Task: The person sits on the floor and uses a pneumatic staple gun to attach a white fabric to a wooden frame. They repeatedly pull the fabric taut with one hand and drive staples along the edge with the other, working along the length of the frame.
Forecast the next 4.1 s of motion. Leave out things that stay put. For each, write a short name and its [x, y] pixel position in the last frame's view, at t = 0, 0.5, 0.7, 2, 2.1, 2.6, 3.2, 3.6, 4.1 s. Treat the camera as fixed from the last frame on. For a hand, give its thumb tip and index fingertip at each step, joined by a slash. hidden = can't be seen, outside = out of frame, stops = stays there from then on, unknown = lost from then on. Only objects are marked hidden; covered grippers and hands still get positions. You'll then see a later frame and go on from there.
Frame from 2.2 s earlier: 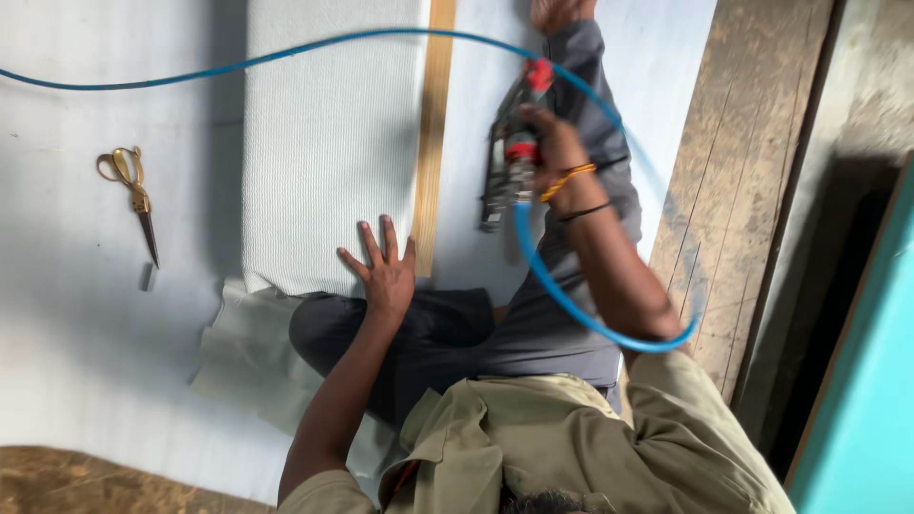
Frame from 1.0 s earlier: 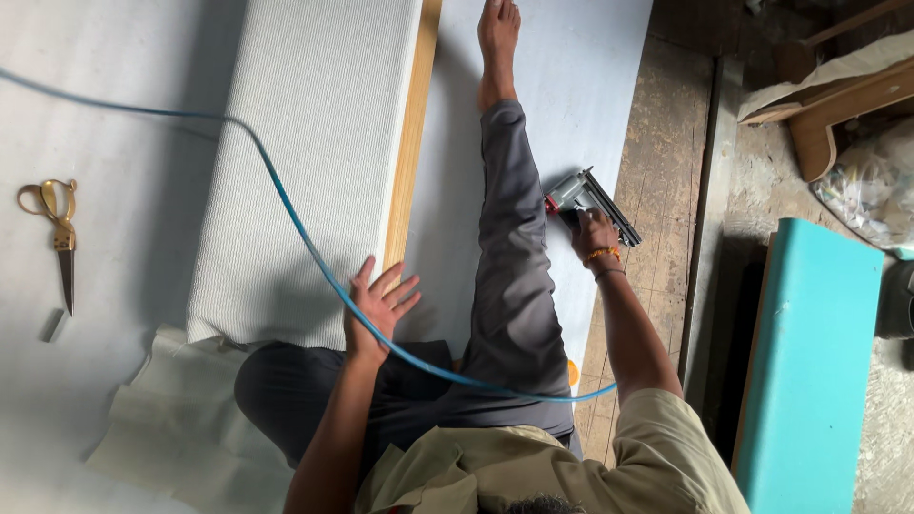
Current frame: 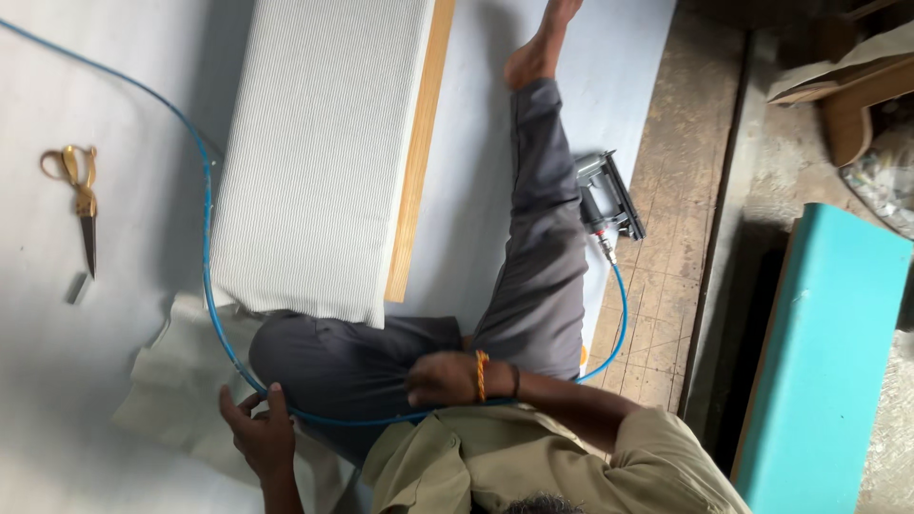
blue air hose: [278, 404] [329, 337] [334, 339] [316, 350] stops
white ribbed upholstery fabric: [321, 157] [321, 157] [321, 157] [313, 258] [312, 256] [319, 260] [322, 254] [314, 257] [308, 256]
left hand: [276, 387]/[223, 389] [283, 406]/[280, 402] [289, 389]/[280, 382] [383, 318]/[380, 317] [384, 317]/[382, 318] [384, 317]/[378, 325] [386, 317]/[378, 319] [380, 312]/[372, 310] [378, 304]/[371, 304]
right hand: [415, 398]/[411, 386] [434, 415]/[427, 395] [424, 362]/[425, 362] [388, 313]/[384, 321] [388, 315]/[385, 321] [393, 319]/[395, 323] [392, 306]/[394, 312] [383, 309]/[390, 308] [379, 309]/[385, 310]

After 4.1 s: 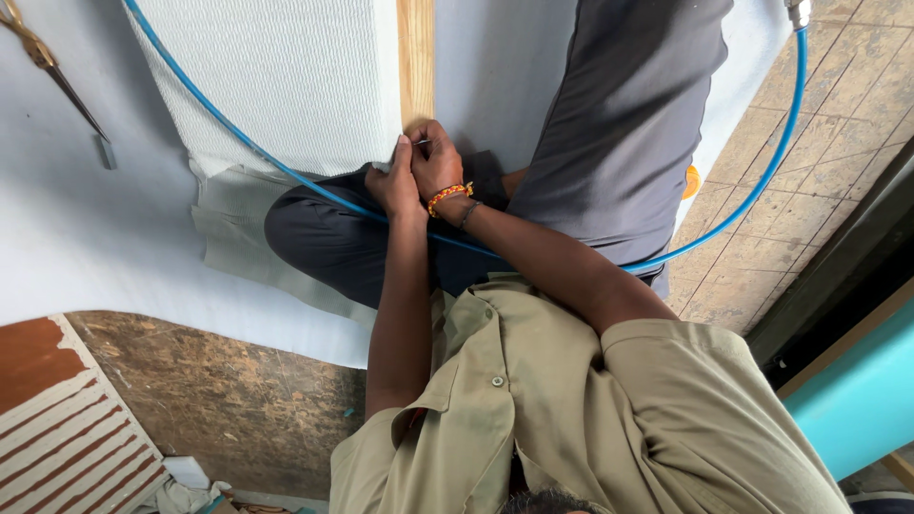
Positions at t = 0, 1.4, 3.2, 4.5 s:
grey and red pneumatic staple gun: hidden hidden outside [466, 265]
white ribbed upholstery fabric: [278, 86] [281, 78] [269, 44] [261, 9]
right hand: [404, 137]/[412, 137] [399, 155]/[382, 127] outside [546, 81]/[522, 109]

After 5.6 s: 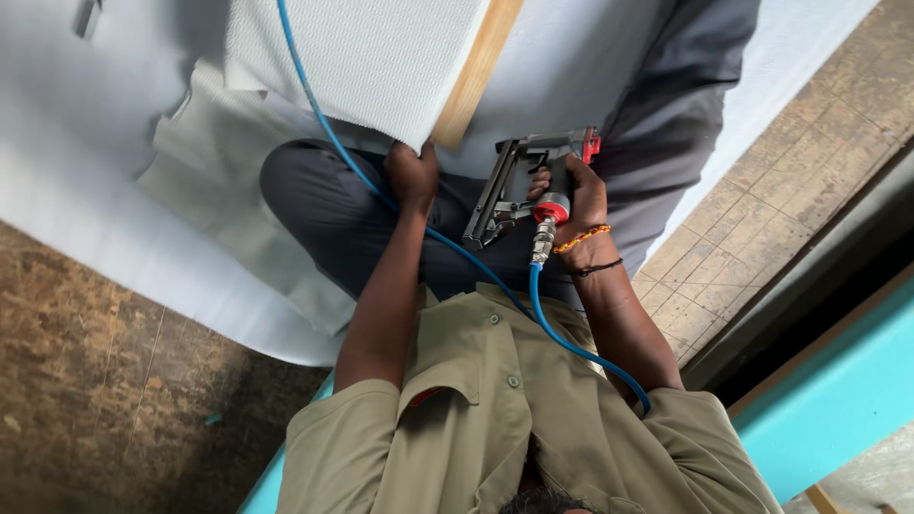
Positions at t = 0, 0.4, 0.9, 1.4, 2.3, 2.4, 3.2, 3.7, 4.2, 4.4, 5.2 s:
grey and red pneumatic staple gun: [531, 183] [521, 186] [519, 183] [518, 182] [492, 182] [493, 177] [487, 185] [485, 188] [486, 197] [485, 209] [450, 205]
blue air hose: [364, 177] [364, 179] [358, 178] [365, 181] [360, 183] [354, 176] [349, 168] [347, 170] [345, 166] [343, 175] [310, 216]
white ribbed upholstery fabric: [354, 60] [353, 71] [352, 68] [361, 4] outside outside outside outside outside [342, 47] [337, 65]
left hand: [432, 136]/[424, 135] [431, 137]/[423, 139] [430, 140]/[420, 141] [432, 139]/[424, 133] [428, 135]/[412, 139] [428, 133]/[411, 136] [424, 134]/[410, 139] [423, 136]/[409, 140] [427, 134]/[415, 134] [423, 141]/[410, 139] [412, 171]/[399, 172]
right hand: [568, 153]/[546, 167] [560, 158]/[541, 170] [562, 154]/[538, 167] [559, 153]/[540, 164] [541, 161]/[522, 166] [541, 160]/[522, 165] [532, 163]/[515, 172] [528, 165]/[512, 176] [526, 171]/[513, 183] [526, 188]/[510, 205] [489, 192]/[462, 194]

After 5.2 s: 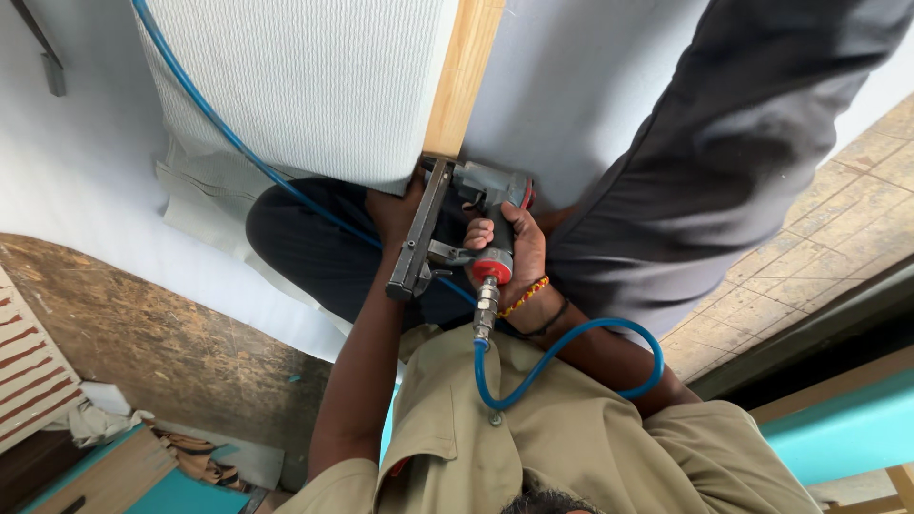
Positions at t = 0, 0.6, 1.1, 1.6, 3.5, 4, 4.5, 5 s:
blue air hose: [328, 216] [325, 215] [325, 218] [328, 212] hidden hidden [92, 244] outside
white ribbed upholstery fabric: [297, 86] [310, 101] [314, 96] [302, 73] outside stops
left hand: [420, 169]/[407, 168] [434, 190]/[427, 196] [435, 193]/[429, 197] [424, 169]/[416, 171] [203, 249]/[197, 244] [342, 216]/[289, 219] [339, 222]/[310, 221] [315, 183]/[296, 196]

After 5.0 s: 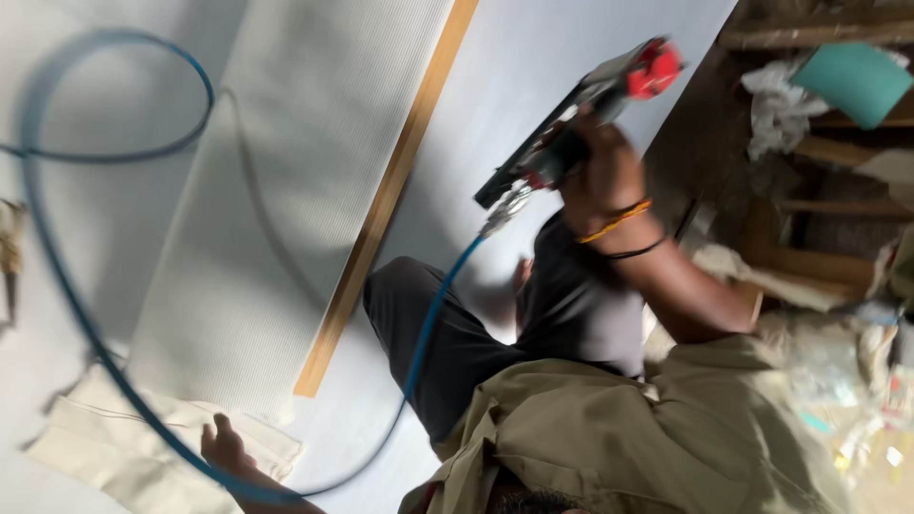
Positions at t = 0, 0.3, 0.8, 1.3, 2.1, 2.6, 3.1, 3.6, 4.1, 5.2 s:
grey and red pneumatic staple gun: [571, 126] [598, 28] outside outside outside outside outside outside outside outside
blue air hose: [179, 445] [387, 217] outside outside outside outside outside outside outside outside
white ribbed upholstery fabric: [278, 207] [278, 207] [278, 207] [278, 207] [278, 207] outside outside outside outside outside
left hand: [226, 410]/[201, 420] [270, 298]/[234, 274] outside outside outside outside outside outside outside outside
right hand: [586, 108]/[575, 112] [577, 13]/[586, 28] outside outside outside outside outside outside outside outside

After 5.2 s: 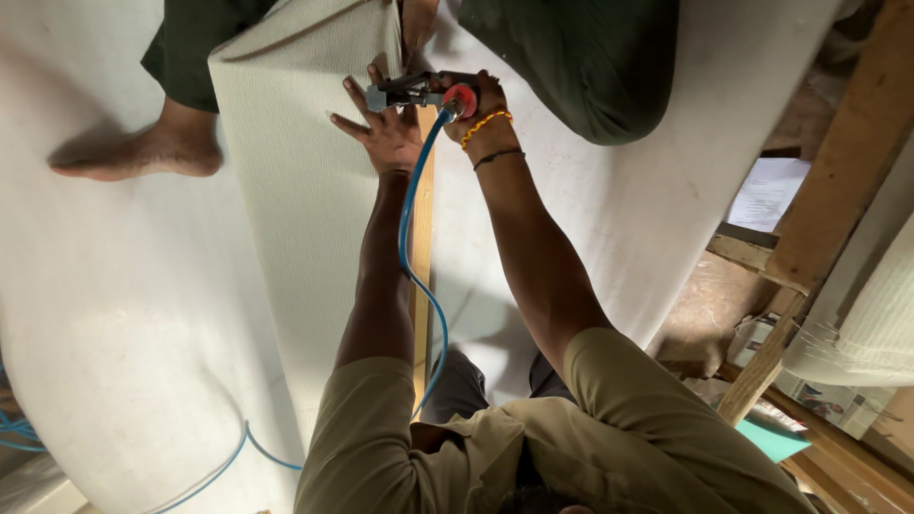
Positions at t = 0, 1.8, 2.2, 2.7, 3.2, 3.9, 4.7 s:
grey and red pneumatic staple gun: [431, 94] [555, 266] stops
blue air hose: [443, 336] [458, 384] stops
white ribbed upholstery fabric: [311, 200] [323, 259] [317, 254] [316, 252] [318, 257] [326, 257] [329, 248]
left hand: [412, 83]/[400, 48] [241, 201]/[206, 189] [248, 213]/[222, 204] stops
right hand: [488, 47]/[468, 53] [485, 239]/[478, 229] [403, 208]/[400, 212] [410, 204]/[413, 204] [399, 206]/[405, 201] [399, 199]/[406, 188] [405, 160]/[414, 151]

